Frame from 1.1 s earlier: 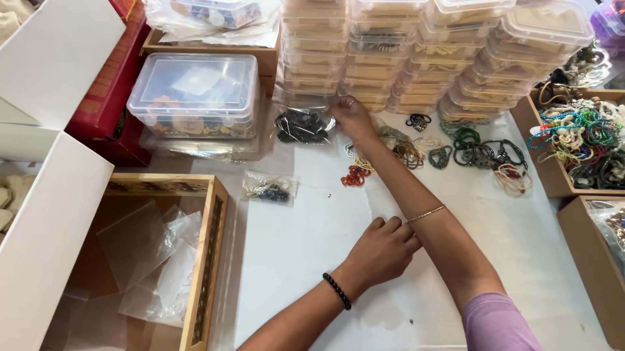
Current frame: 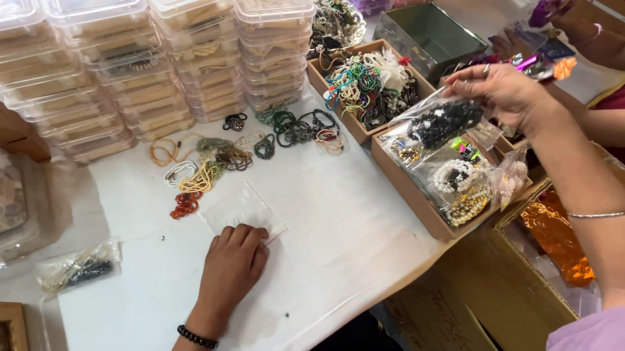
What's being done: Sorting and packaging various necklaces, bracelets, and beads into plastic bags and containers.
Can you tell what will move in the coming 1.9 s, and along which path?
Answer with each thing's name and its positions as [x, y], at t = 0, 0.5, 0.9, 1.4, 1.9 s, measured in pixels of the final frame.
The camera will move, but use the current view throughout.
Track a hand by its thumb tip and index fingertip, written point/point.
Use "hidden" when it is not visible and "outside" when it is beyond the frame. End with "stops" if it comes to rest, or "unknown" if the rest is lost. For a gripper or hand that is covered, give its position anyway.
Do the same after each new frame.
clear bag of black beads: [441, 121] [459, 121] [456, 125] [436, 119] [436, 119]
empty clear zip bag: [242, 214] [242, 214] [242, 214] [188, 229] [199, 227]
left hand: [262, 249]/[264, 237] [262, 251]/[265, 238] [264, 249]/[266, 236] [197, 244]/[194, 235] [217, 239]/[213, 233]
right hand: [457, 82]/[450, 79] [466, 94]/[459, 95] [465, 96]/[459, 92] [292, 133]/[290, 124] [256, 121]/[257, 112]

